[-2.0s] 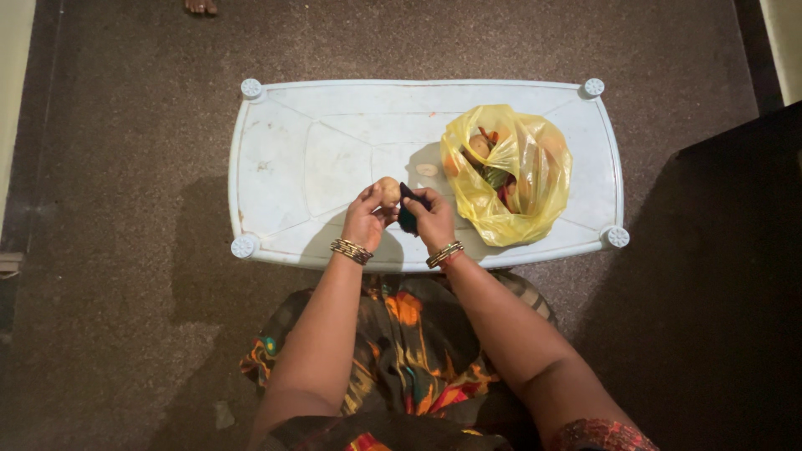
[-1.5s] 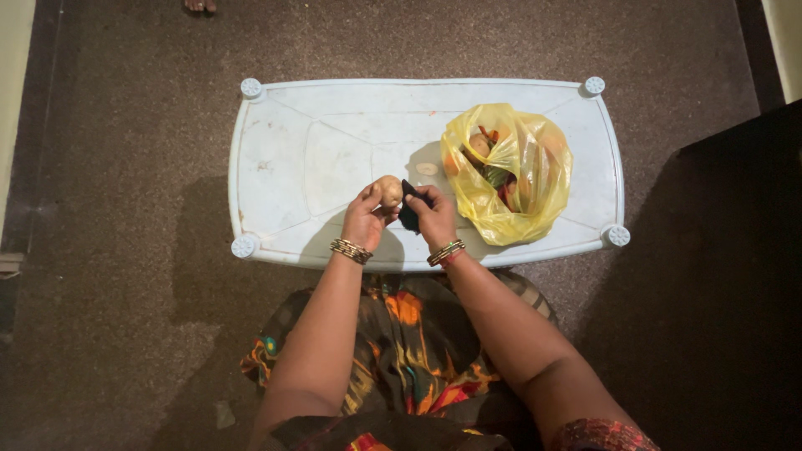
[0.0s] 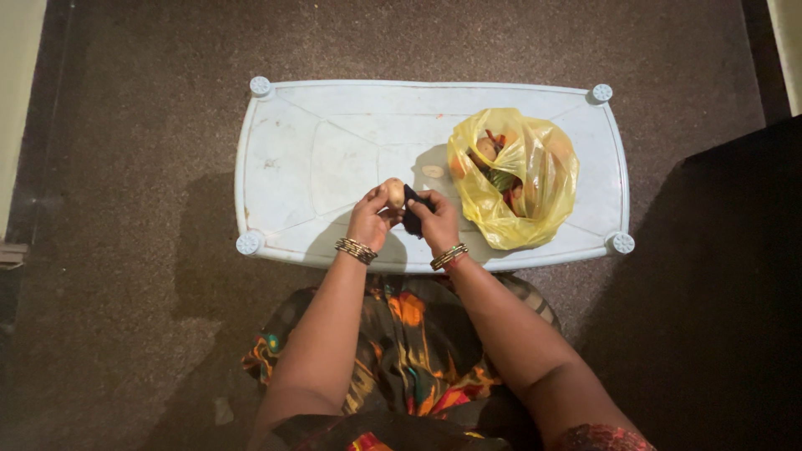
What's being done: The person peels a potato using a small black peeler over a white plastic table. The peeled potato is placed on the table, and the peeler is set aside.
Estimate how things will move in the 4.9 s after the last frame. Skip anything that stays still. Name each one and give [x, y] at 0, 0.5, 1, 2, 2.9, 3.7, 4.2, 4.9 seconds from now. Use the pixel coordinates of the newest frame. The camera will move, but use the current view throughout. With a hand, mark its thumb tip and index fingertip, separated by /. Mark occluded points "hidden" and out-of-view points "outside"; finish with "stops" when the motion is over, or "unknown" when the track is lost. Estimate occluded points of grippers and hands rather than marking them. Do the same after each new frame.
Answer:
small black peeler: [414, 209] [416, 207] [415, 208] [415, 208] [414, 208] [412, 207] [416, 203] [420, 195]
right hand: [412, 201]/[412, 199] [414, 200]/[415, 199] [414, 200]/[414, 199] [412, 199]/[413, 197] [411, 199]/[412, 199] [411, 199]/[412, 196] [413, 194]/[414, 192] [415, 191]/[416, 180]

